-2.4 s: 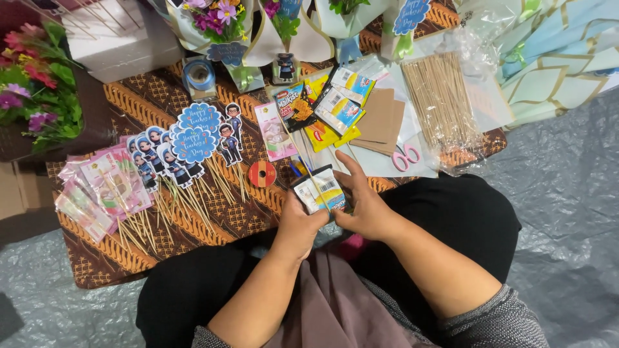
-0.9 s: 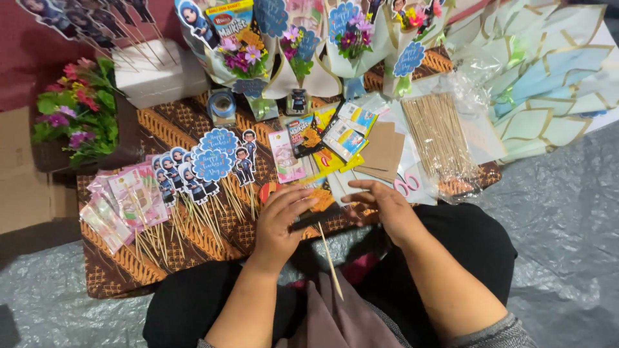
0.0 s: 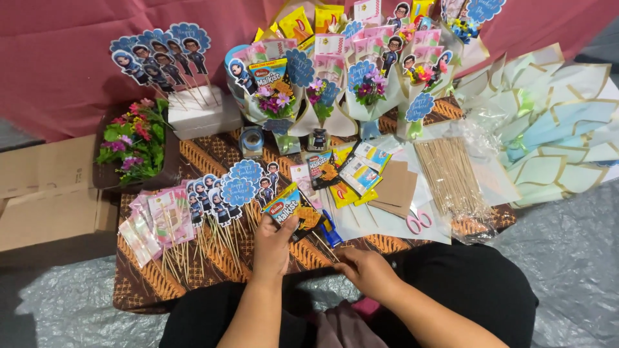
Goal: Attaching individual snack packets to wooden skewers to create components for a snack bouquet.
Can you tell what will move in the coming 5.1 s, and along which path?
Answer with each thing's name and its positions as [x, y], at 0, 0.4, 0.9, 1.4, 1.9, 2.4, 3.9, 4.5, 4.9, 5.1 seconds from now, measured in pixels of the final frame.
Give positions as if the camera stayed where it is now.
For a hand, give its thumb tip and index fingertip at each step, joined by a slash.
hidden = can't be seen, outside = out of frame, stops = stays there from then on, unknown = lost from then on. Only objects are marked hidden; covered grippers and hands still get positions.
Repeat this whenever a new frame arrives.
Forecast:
Malkist snack packet taped to a skewer: [293, 212] [304, 214] [293, 210] [326, 224] [327, 227] [328, 228] [333, 236] [335, 239] [320, 222] [289, 208]
left hand: [294, 221]/[287, 211] [307, 231]/[292, 202] [305, 229]/[297, 216] [332, 248]/[329, 230] [333, 248]/[329, 236] [332, 248]/[330, 235] [331, 252]/[333, 244] [332, 245]/[331, 241] [320, 226]/[321, 229] [293, 213]/[287, 211]
right hand: [338, 269]/[337, 256] [344, 257]/[342, 252] [346, 262]/[352, 248] [342, 246]/[340, 229] [341, 248]/[344, 242] [340, 251]/[347, 243] [345, 239]/[340, 227] [340, 243]/[341, 235] [347, 228]/[340, 221] [336, 264]/[336, 250]

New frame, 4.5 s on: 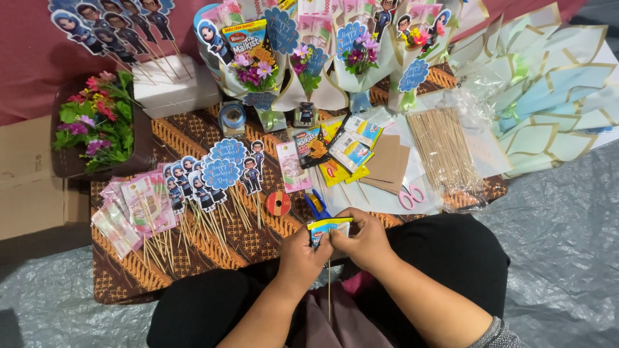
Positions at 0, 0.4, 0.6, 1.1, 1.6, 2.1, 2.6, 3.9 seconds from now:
Malkist snack packet taped to a skewer: [329, 232] [312, 213] [277, 199] [335, 155] [353, 145] [358, 149] [308, 155] [300, 149]
Malkist snack packet: [349, 151] [349, 151] [349, 151] [349, 151] [349, 151] [349, 151] [349, 151] [324, 221]
left hand: [326, 239]/[324, 234] [312, 218]/[313, 221] [281, 206]/[275, 204] [253, 215]/[254, 198] [278, 214]/[280, 204] [283, 216]/[287, 206] [284, 217]/[287, 207] [320, 223]/[315, 212]
right hand: [334, 235]/[334, 226] [341, 219]/[332, 211] [330, 258]/[330, 243] [358, 228]/[348, 226] [370, 208]/[361, 208] [391, 193]/[385, 193] [340, 208]/[344, 205] [335, 226]/[331, 219]

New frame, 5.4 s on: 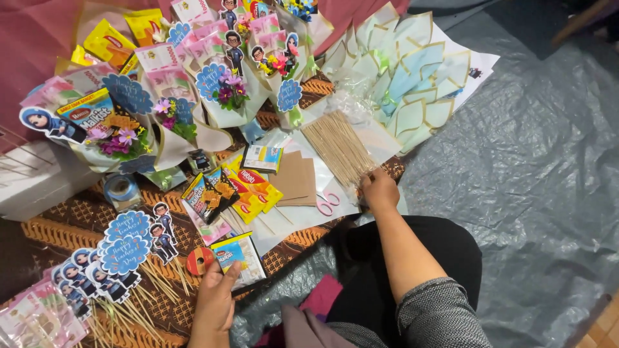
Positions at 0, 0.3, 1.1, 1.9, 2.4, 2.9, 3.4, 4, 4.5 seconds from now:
Malkist snack packet: [239, 260] [241, 260] outside [59, 323] [42, 333] [56, 324] [145, 297] [158, 280] [82, 280]
wooden skewer: hidden hidden [271, 255] [225, 276] [226, 278] [227, 277] [253, 294] [250, 288] [203, 276]
left hand: [237, 267]/[238, 254] [238, 266]/[239, 254] [208, 287]/[204, 248] [217, 273]/[201, 256] [215, 274]/[198, 256] [217, 275]/[200, 257] [250, 279]/[232, 254] [245, 276]/[237, 255] [184, 262]/[167, 249]
right hand: [365, 178]/[369, 179] [371, 180]/[371, 181] [330, 268]/[322, 270] [262, 298]/[251, 296] [257, 300]/[247, 297] [256, 299]/[248, 296] [242, 252]/[238, 241] [249, 248]/[246, 231] [246, 263]/[254, 243]

